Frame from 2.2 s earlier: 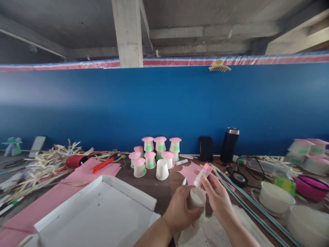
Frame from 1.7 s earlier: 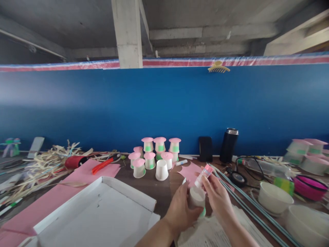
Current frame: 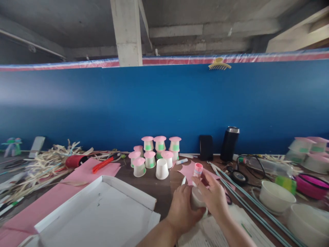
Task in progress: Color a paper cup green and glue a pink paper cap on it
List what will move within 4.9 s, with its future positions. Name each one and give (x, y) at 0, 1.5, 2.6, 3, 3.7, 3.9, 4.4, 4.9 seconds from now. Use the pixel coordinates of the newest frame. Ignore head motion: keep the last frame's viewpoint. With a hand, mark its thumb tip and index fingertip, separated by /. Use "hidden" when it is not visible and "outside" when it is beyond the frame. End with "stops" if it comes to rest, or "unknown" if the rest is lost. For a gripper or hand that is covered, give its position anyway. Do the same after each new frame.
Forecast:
white paper cup with green coloring: (198, 200) (185, 187) (190, 191) stops
glue stick with pink end: (197, 174) (220, 176) (211, 175) (197, 182) (201, 180) (194, 183) (200, 180) (229, 176)
left hand: (202, 210)/(195, 190) (190, 192)/(182, 174) (191, 199)/(187, 182) (192, 202)/(191, 184) (193, 201)/(189, 184) (191, 201)/(190, 188) (192, 201)/(188, 187) (195, 199)/(189, 186)
right hand: (194, 177)/(195, 171) (214, 174)/(212, 178) (209, 177)/(207, 177) (196, 187)/(195, 186) (200, 185)/(198, 186) (194, 188)/(194, 188) (198, 184)/(198, 187) (224, 174)/(225, 181)

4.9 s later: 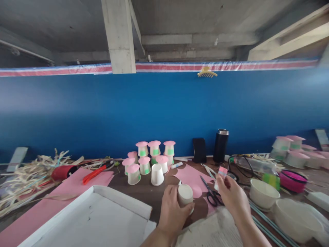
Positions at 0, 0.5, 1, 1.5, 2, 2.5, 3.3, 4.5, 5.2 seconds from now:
white paper cup with green coloring: (186, 197) (185, 197) (180, 193) (180, 194) (180, 194) (182, 196) (186, 202) (194, 202) (186, 205)
glue stick with pink end: (221, 177) (222, 185) (224, 194) stops
round pink paper cap: (196, 191) (196, 191) (196, 191) (196, 191) (196, 191) (199, 185) (196, 184) (183, 178) (184, 185)
left hand: (190, 204)/(183, 190) (190, 204)/(183, 190) (185, 198)/(178, 190) (185, 198)/(179, 187) (185, 199)/(179, 187) (188, 202)/(180, 190) (196, 207)/(183, 183) (172, 182)/(171, 185) (173, 186)/(173, 186)
right hand: (216, 176)/(217, 183) (206, 184)/(204, 177) (192, 195)/(194, 178) (192, 195)/(195, 178) (193, 195)/(195, 180) (197, 186)/(198, 176) (201, 179)/(196, 179) (201, 182)/(202, 173) (184, 209)/(187, 178)

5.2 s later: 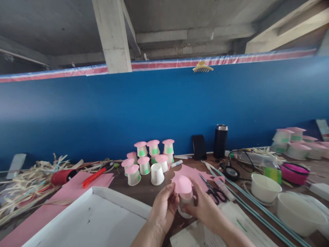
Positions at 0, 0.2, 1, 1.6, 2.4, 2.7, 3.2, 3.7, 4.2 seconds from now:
round pink paper cap: (181, 185) (180, 182) (185, 188) (186, 189) (186, 190) (186, 189) (185, 188) (186, 190) (179, 177)
left hand: (173, 185)/(174, 185) (172, 183)/(173, 185) (176, 185)/(177, 190) (177, 185)/(177, 194) (179, 187)/(177, 198) (179, 187)/(177, 199) (177, 186)/(177, 195) (174, 183)/(175, 190) (173, 183)/(172, 187)
right hand: (184, 208)/(188, 176) (189, 193)/(191, 176) (193, 182)/(192, 178) (193, 183)/(192, 180) (193, 182)/(192, 180) (193, 181)/(192, 180) (194, 187)/(193, 181) (195, 182)/(191, 178) (196, 180)/(195, 175)

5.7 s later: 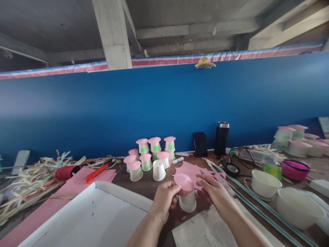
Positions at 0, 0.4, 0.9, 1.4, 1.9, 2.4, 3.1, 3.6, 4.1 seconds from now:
round pink paper cap: (184, 182) (185, 183) (186, 186) (187, 188) stops
left hand: (181, 185)/(179, 190) (182, 186)/(180, 192) (184, 188)/(180, 194) (185, 191)/(185, 198) (185, 191)/(185, 202) (175, 177)/(172, 188) (178, 183)/(173, 191) (177, 177)/(176, 188) (180, 180)/(178, 187)
right hand: (197, 179)/(196, 175) (194, 179)/(192, 179) (194, 179)/(193, 177) (194, 179)/(193, 177) (192, 179)/(192, 177) (192, 181)/(191, 179) stops

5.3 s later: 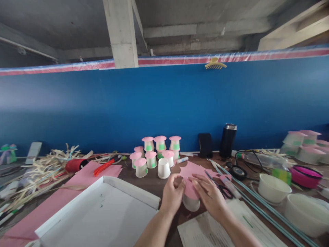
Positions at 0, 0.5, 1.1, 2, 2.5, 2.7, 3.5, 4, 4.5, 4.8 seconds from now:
left hand: (186, 180)/(182, 176) (186, 181)/(189, 178) (185, 181)/(188, 177) (186, 182)/(189, 178) (191, 186)/(189, 178) stops
right hand: (194, 182)/(189, 180) (193, 184)/(188, 179) (189, 191)/(188, 179) (191, 189)/(188, 178) (192, 189)/(188, 178) (195, 187)/(189, 177) (199, 182)/(192, 179) (199, 180)/(192, 179) (197, 179)/(194, 177) (195, 176)/(193, 174)

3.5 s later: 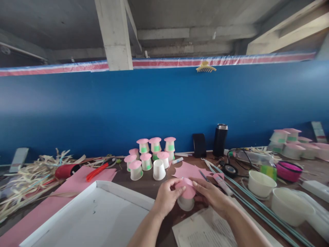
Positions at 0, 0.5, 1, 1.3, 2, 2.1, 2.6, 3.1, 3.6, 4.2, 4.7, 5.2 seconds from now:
white paper cup with green coloring: (186, 203) (186, 203) (186, 203) (186, 203) (186, 203) (186, 203) (186, 203) (186, 203) (186, 203) (187, 202) (186, 189) (188, 186)
round pink paper cap: (186, 188) (186, 189) (186, 189) (186, 189) (185, 190) (184, 190) (185, 186) (186, 188) (186, 188) (186, 188) (180, 176) (182, 172)
left hand: (185, 187)/(183, 179) (185, 187)/(184, 179) (185, 187)/(183, 180) (185, 187)/(183, 179) (186, 187)/(184, 179) (187, 187)/(185, 179) (185, 187)/(184, 178) (181, 184)/(182, 178) (172, 181)/(174, 177) (191, 211)/(182, 185) (189, 195)/(185, 180) (189, 193)/(191, 181)
right hand: (192, 181)/(186, 179) (192, 180)/(186, 179) (191, 178)/(188, 177) (189, 176)/(187, 174) (187, 180)/(182, 179) (188, 181)/(182, 179) (187, 186)/(182, 178) (185, 191)/(183, 178) (202, 172)/(199, 164) (208, 168)/(199, 170) (207, 169)/(198, 169) (190, 188)/(183, 178)

